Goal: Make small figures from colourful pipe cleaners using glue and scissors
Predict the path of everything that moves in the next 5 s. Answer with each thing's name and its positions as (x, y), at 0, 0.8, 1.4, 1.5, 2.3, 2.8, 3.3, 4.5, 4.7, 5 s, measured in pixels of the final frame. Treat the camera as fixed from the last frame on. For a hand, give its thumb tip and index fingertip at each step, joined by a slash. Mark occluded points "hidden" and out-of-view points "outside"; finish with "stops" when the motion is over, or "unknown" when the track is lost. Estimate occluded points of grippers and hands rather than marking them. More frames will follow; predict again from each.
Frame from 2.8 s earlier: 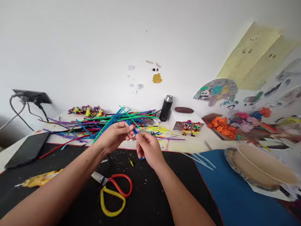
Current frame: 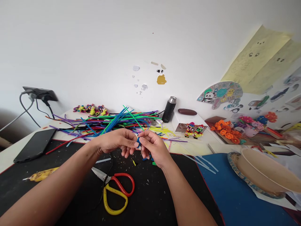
small folded blue pipe cleaner piece: (139, 142) (139, 137) (140, 138) (139, 138) (139, 136) (144, 136) stops
left hand: (141, 147)/(134, 151) (142, 136)/(133, 141) (138, 138)/(140, 140) (137, 137)/(139, 141) (141, 137)/(137, 142) (140, 136)/(144, 137) (141, 136)/(139, 143) (142, 137)/(144, 136) (142, 137)/(142, 140) (142, 137)/(136, 145)
right hand: (139, 138)/(139, 138) (139, 138)/(135, 140) (140, 136)/(139, 144) (140, 137)/(138, 144) (138, 138)/(137, 144) (146, 130)/(145, 141) (144, 132)/(142, 143) (147, 130)/(147, 143) stops

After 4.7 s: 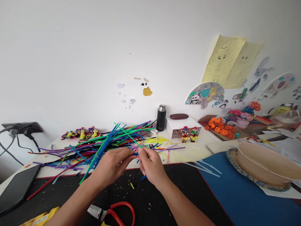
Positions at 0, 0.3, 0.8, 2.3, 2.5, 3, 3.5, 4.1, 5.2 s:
left hand: (135, 155)/(136, 158) (135, 156)/(131, 165) (134, 156)/(135, 158) (137, 154)/(132, 163) (136, 153)/(136, 152) (135, 156)/(136, 155) (135, 154)/(134, 158) (135, 153)/(134, 158) (136, 156)/(134, 161)

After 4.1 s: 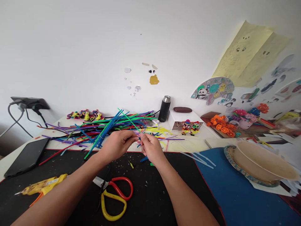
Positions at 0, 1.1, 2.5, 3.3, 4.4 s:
small folded blue pipe cleaner piece: (139, 139) (139, 140) (140, 136) (138, 135) (148, 157)
left hand: (137, 137)/(135, 142) (138, 140)/(135, 144) (137, 138)/(138, 139) (137, 134)/(138, 137) (142, 163)/(142, 163)
right hand: (140, 132)/(142, 144) (139, 133)/(143, 145) (142, 130)/(140, 143) (141, 131)/(143, 144) (150, 125)/(147, 137)

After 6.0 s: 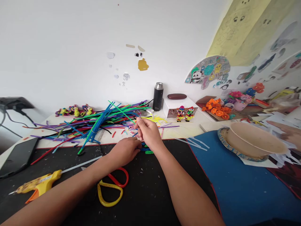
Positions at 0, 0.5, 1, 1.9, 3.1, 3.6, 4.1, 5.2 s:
long blue pipe cleaner: hidden hidden hidden hidden hidden (75, 104) (57, 76) (137, 117)
left hand: (137, 149)/(140, 150) (109, 129)/(110, 129) (100, 130)/(98, 128) (96, 122)/(95, 124) unknown
right hand: (137, 116)/(137, 129) (136, 117)/(137, 129) (131, 121)/(133, 133) (127, 128)/(129, 139) (123, 136)/(128, 145) (122, 137)/(127, 145) (122, 137)/(126, 146) (141, 113)/(144, 126)

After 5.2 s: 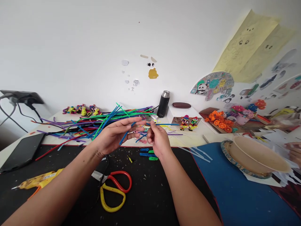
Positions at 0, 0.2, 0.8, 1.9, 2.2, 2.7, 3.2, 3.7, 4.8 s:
long blue pipe cleaner: (147, 123) (145, 121) (147, 125) (143, 128) (134, 137) (128, 134) (125, 134) (125, 134) (122, 129)
left hand: (132, 126)/(141, 119) (126, 132)/(139, 115) (139, 132)/(148, 130) (135, 122)/(137, 126) (134, 121)/(135, 126) (129, 120)/(130, 123) (127, 119)/(127, 120) (126, 120)/(122, 123) (117, 112)/(116, 115)
right hand: (151, 119)/(151, 132) (151, 119)/(150, 132) (151, 120)/(149, 125) (152, 120)/(145, 127) (139, 127)/(136, 139) (128, 136)/(132, 148) (125, 139)/(128, 151) (124, 140)/(128, 151) (129, 135)/(125, 145)

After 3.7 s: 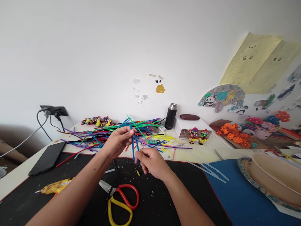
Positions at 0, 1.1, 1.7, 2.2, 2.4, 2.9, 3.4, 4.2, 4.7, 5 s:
long blue pipe cleaner: (135, 145) (132, 140) (133, 140) (133, 140) (133, 139) (133, 139) (133, 139) (132, 138) stops
left hand: (136, 131)/(132, 134) (128, 125)/(127, 127) (128, 124)/(127, 126) (127, 124)/(127, 126) (127, 124)/(126, 126) (127, 124)/(127, 126) (128, 125)/(127, 126) (129, 124)/(126, 126) (126, 123)/(126, 127) (125, 124)/(124, 127)
right hand: (134, 151)/(136, 163) (138, 146)/(134, 156) (140, 147)/(135, 159) (140, 147)/(138, 157) (139, 148)/(140, 158) (140, 146)/(139, 159) (140, 146)/(139, 158) (139, 147)/(139, 159) (139, 148)/(141, 160) (140, 146)/(143, 158)

